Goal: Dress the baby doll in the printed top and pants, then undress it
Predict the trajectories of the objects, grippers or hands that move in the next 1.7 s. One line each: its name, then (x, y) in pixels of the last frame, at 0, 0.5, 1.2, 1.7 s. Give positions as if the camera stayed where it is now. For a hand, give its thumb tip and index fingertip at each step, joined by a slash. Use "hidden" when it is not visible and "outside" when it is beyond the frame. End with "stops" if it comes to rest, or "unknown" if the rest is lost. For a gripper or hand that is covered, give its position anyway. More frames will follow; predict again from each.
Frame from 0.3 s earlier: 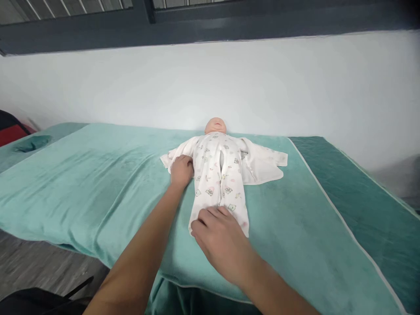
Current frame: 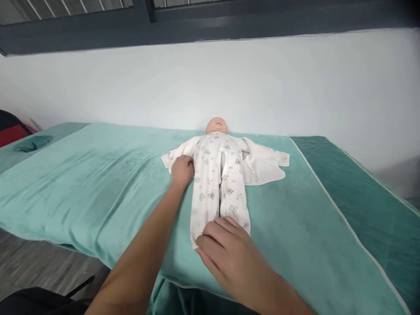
right hand: (199, 249)/(202, 258) (248, 241)/(243, 226) (248, 240)/(249, 245) (228, 187)/(227, 195)

